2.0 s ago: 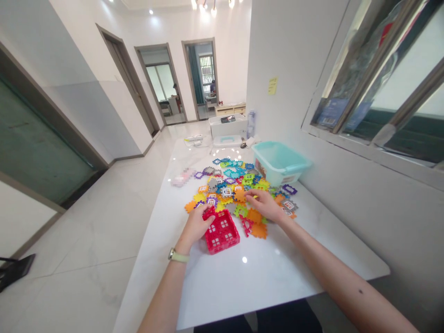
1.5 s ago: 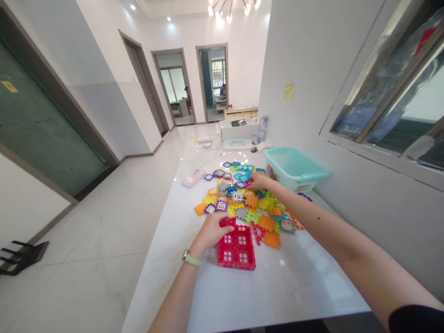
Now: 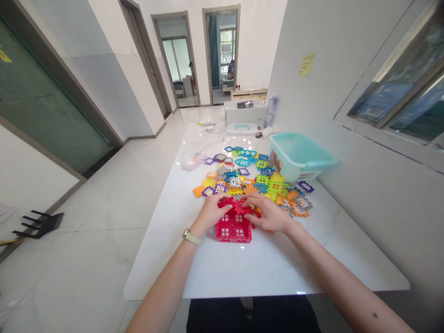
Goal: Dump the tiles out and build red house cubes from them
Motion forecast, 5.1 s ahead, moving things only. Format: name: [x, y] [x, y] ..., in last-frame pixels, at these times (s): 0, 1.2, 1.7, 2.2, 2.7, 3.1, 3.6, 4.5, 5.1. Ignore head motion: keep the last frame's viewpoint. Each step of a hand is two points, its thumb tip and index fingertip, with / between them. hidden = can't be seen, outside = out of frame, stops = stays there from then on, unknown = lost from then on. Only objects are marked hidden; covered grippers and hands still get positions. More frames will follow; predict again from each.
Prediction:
red tile house cube: [233, 223] [235, 224] [236, 224] [236, 225] [236, 225] [236, 224] [247, 231] [248, 242] [248, 243]
red square window tile: [242, 207] [242, 211] [244, 212] [245, 213] [248, 214] [255, 206] [254, 206] [248, 223] [247, 225]
left hand: [231, 205]/[232, 199] [230, 208]/[232, 203] [231, 208]/[232, 204] [232, 208]/[233, 205] [233, 208]/[233, 205] [232, 208]/[233, 203] [237, 216]/[241, 202] [239, 237]/[249, 208] [242, 236]/[253, 219]
right hand: [246, 215]/[242, 211] [245, 218]/[238, 202] [248, 218]/[241, 210] [249, 217]/[238, 213] [246, 219]/[240, 215] [254, 211]/[250, 204] [250, 209]/[249, 203] [249, 227]/[245, 215] [247, 231]/[246, 218]

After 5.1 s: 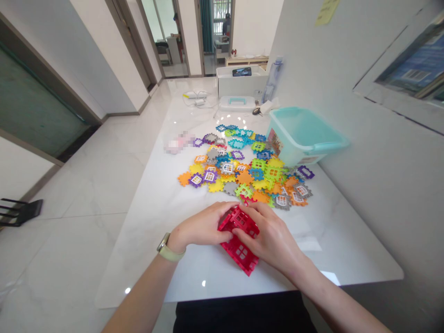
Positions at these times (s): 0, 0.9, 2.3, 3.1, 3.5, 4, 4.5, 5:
red tile house cube: [239, 242] [239, 243] [235, 236] [224, 228] [220, 220] [219, 219] [218, 219] [216, 216]
red square window tile: [239, 220] [238, 222] [226, 220] hidden hidden hidden hidden hidden
left hand: [233, 235]/[247, 215] [230, 234]/[245, 220] [223, 212]/[220, 213] [215, 212]/[212, 209] [211, 202]/[212, 196] [212, 200]/[214, 194] [212, 199]/[213, 194] [210, 196]/[211, 192]
right hand: [239, 227]/[238, 212] [238, 230]/[236, 221] [234, 230]/[226, 217] [257, 164]/[253, 165] [252, 167]/[255, 166] [253, 170]/[250, 169] [257, 169]/[260, 166] [255, 176]/[252, 165]

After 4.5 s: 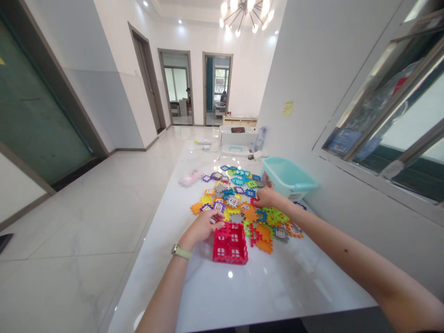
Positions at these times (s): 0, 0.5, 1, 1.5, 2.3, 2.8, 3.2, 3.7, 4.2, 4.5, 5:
red tile house cube: [230, 243] [228, 241] [226, 239] [232, 246] [236, 244] [233, 245] [233, 245] [233, 244] [234, 247] [231, 246] [222, 251]
red square window tile: [254, 201] [255, 199] [258, 197] [231, 231] [238, 231] [234, 232] [235, 232] [237, 230] [239, 231] [238, 232] hidden
left hand: [225, 224]/[225, 221] [223, 222]/[223, 219] [221, 222]/[219, 222] [222, 227]/[223, 226] [229, 240]/[235, 219] [226, 237]/[231, 227] [226, 237]/[231, 228] [226, 237]/[229, 227] [236, 240]/[235, 229] [235, 238]/[233, 228] [224, 216]/[227, 217]
right hand: [257, 202]/[259, 200] [256, 208]/[253, 199] [254, 201]/[253, 201] [241, 238]/[234, 234] [241, 239]/[232, 230] [239, 240]/[231, 234] [239, 239]/[232, 236] [239, 239]/[233, 219] [242, 241]/[233, 221] [241, 248]/[231, 217] [235, 223]/[225, 212]

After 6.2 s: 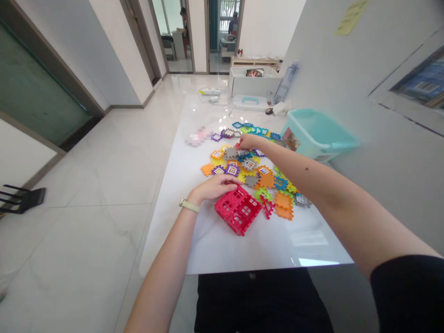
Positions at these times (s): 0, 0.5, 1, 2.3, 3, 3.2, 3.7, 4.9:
red tile house cube: [238, 209] [237, 209] [231, 205] [241, 204] [241, 204] [240, 203] [239, 207] [231, 198]
red square window tile: [239, 145] [242, 147] [254, 178] [249, 192] [250, 193] [249, 193] hidden hidden
left hand: [238, 188]/[243, 186] [236, 187]/[242, 185] [227, 184]/[235, 182] [235, 182]/[239, 186] [243, 187]/[241, 186] [244, 189]/[241, 186] [240, 190]/[241, 187] [231, 181]/[231, 178]
right hand: [239, 150]/[241, 147] [242, 155]/[244, 151] [251, 181]/[247, 173] [249, 201]/[242, 189] [255, 190]/[250, 189] [255, 190]/[249, 189] [252, 173]/[246, 173] [245, 151]/[245, 150]

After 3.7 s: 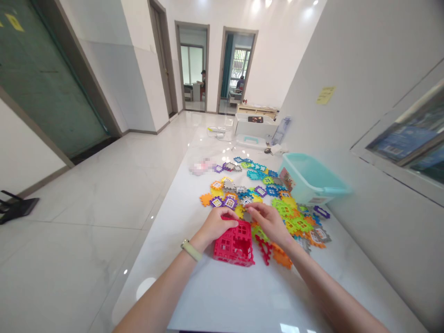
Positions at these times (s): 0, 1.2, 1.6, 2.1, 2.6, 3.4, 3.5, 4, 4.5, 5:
red tile house cube: [234, 243] [227, 232] [232, 237] [236, 239] [237, 238] [239, 235] [239, 235] [240, 236] [241, 238] [242, 240]
red arched window tile: hidden [240, 180] [259, 192] [259, 221] [249, 242] [253, 248] [252, 249] [249, 247] [250, 246] [252, 245]
left hand: [236, 224]/[237, 221] [228, 213]/[229, 210] [236, 219]/[235, 218] [239, 220]/[238, 219] [240, 219]/[240, 219] [240, 219]/[239, 220] [240, 220]/[239, 220] [240, 220]/[240, 220] [248, 231]/[248, 224] [247, 234]/[249, 228]
right hand: [248, 207]/[243, 207] [244, 184]/[244, 183] [259, 196]/[260, 191] [265, 219]/[260, 214] [254, 237]/[249, 234] [267, 260]/[254, 243] [266, 261]/[254, 243] [264, 259]/[252, 245] [257, 263]/[253, 249] [255, 266]/[254, 266]

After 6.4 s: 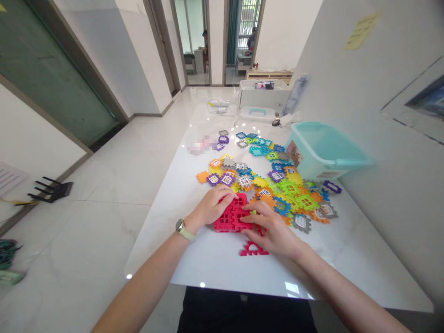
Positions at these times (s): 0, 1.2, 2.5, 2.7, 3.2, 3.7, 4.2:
red tile house cube: [232, 214] [231, 211] [240, 191] [242, 194] [250, 198] [254, 209] [266, 211]
left hand: [235, 195]/[240, 201] [225, 236]/[223, 187] [213, 185]/[233, 184] [224, 186]/[235, 182] [226, 187]/[245, 185] [253, 240]/[236, 187] [252, 228]/[247, 196]
right hand: [245, 231]/[240, 223] [248, 230]/[250, 188] [253, 209]/[254, 180] [252, 213]/[256, 185] [255, 225]/[266, 182] [260, 230]/[260, 195] [288, 225]/[271, 197]

